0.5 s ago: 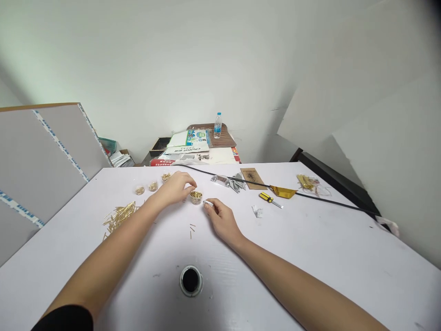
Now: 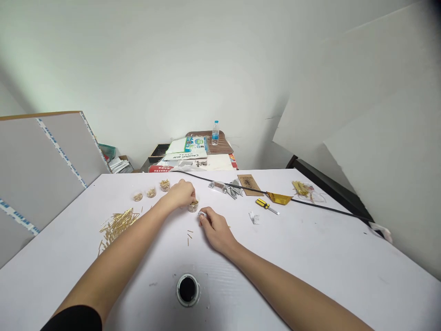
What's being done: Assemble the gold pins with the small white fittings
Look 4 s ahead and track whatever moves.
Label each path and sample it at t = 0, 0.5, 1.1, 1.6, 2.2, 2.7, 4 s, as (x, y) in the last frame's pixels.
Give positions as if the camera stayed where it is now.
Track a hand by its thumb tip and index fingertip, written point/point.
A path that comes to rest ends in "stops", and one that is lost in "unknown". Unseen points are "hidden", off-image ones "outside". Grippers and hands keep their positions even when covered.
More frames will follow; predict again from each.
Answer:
left hand: (193, 199)/(192, 201) (189, 217)/(190, 221) (190, 219)/(192, 220) (190, 219)/(192, 221) (192, 223)/(194, 223) (180, 206)/(183, 209) (192, 219)/(193, 220)
right hand: (202, 215)/(199, 216) (196, 220)/(192, 218) (196, 219)/(194, 219) (195, 221)/(193, 219) (196, 221)/(194, 223) (199, 217)/(197, 219) (198, 217)/(197, 219)

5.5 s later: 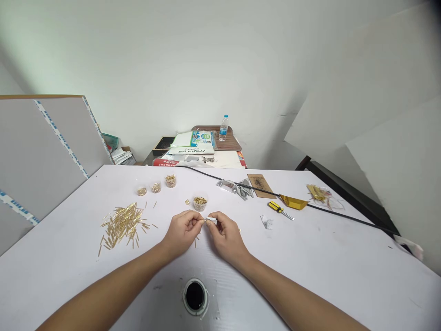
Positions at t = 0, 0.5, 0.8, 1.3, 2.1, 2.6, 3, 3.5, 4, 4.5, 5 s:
small white tube: (212, 220) (211, 220) (218, 211) (211, 216) (209, 217) (209, 216) (208, 217) (207, 219) stops
gold pin: (205, 220) (204, 220) (196, 224) (198, 249) stops
left hand: (202, 222)/(202, 226) (201, 220)/(202, 225) (194, 224)/(199, 227) (200, 196)/(202, 199) (197, 205)/(198, 212) (200, 216)/(201, 219) (200, 218)/(203, 220) (200, 220)/(202, 222) (198, 216)/(200, 218) (184, 207)/(190, 206) (184, 208)/(187, 211)
right hand: (207, 220)/(205, 223) (206, 221)/(204, 224) (212, 212)/(212, 214) (208, 217)/(206, 215) (205, 220)/(205, 219) (206, 218)/(205, 218) (205, 219)/(203, 218) (203, 220)/(201, 221) (207, 219)/(206, 222) stops

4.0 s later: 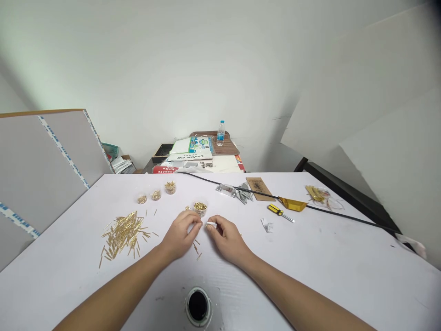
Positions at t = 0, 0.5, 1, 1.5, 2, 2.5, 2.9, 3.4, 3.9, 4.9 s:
gold pin: hidden hidden hidden (205, 223) (204, 222) (204, 224) (205, 224) (205, 226) (206, 227) (199, 238)
left hand: (199, 222)/(200, 224) (185, 213)/(190, 212) (184, 214)/(187, 217) (205, 224)/(204, 224) (205, 224)/(204, 221) (206, 224)/(202, 226) (206, 225)/(204, 225) (205, 227)/(203, 229) (203, 228)/(202, 232) (197, 235)/(199, 240)

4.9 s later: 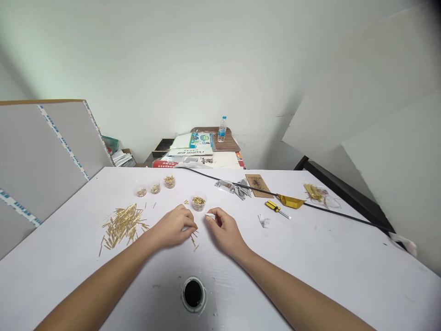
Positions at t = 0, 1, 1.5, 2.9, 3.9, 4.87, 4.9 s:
left hand: (194, 227)/(196, 233) (204, 194)/(199, 198) (197, 209)/(197, 213) (202, 217)/(202, 220) (184, 207)/(184, 210) (197, 218)/(199, 220) (197, 219)/(198, 221)

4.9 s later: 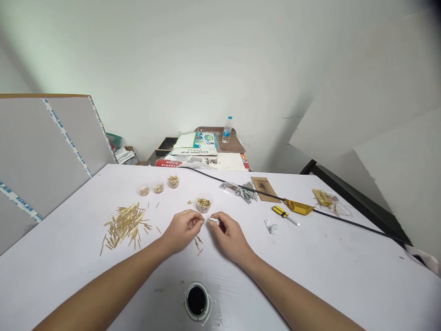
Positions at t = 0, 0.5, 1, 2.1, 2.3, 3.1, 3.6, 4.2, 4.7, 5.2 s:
left hand: (202, 221)/(203, 223) (203, 222)/(203, 224) (203, 222)/(204, 225) (205, 225)/(205, 230) (205, 224)/(205, 230) (198, 228)/(195, 238) unknown
right hand: (210, 220)/(208, 222) (210, 222)/(207, 223) (210, 222)/(208, 224) (211, 225)/(209, 229) (211, 225)/(208, 229) (213, 219)/(211, 221) (208, 222)/(204, 220) (209, 219)/(202, 217) (210, 218)/(201, 214) (209, 219)/(207, 221)

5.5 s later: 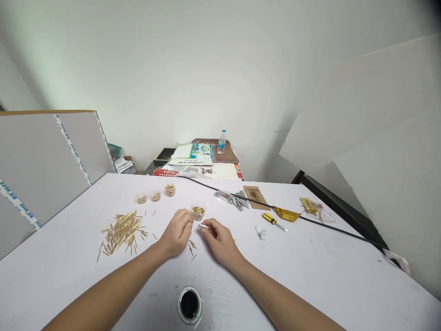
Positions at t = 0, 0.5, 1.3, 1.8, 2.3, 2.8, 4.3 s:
left hand: (191, 223)/(193, 229) (195, 229)/(197, 230) (196, 227)/(200, 228) (195, 230)/(198, 232) (195, 230)/(198, 231) (181, 218)/(184, 218) (184, 211)/(186, 211)

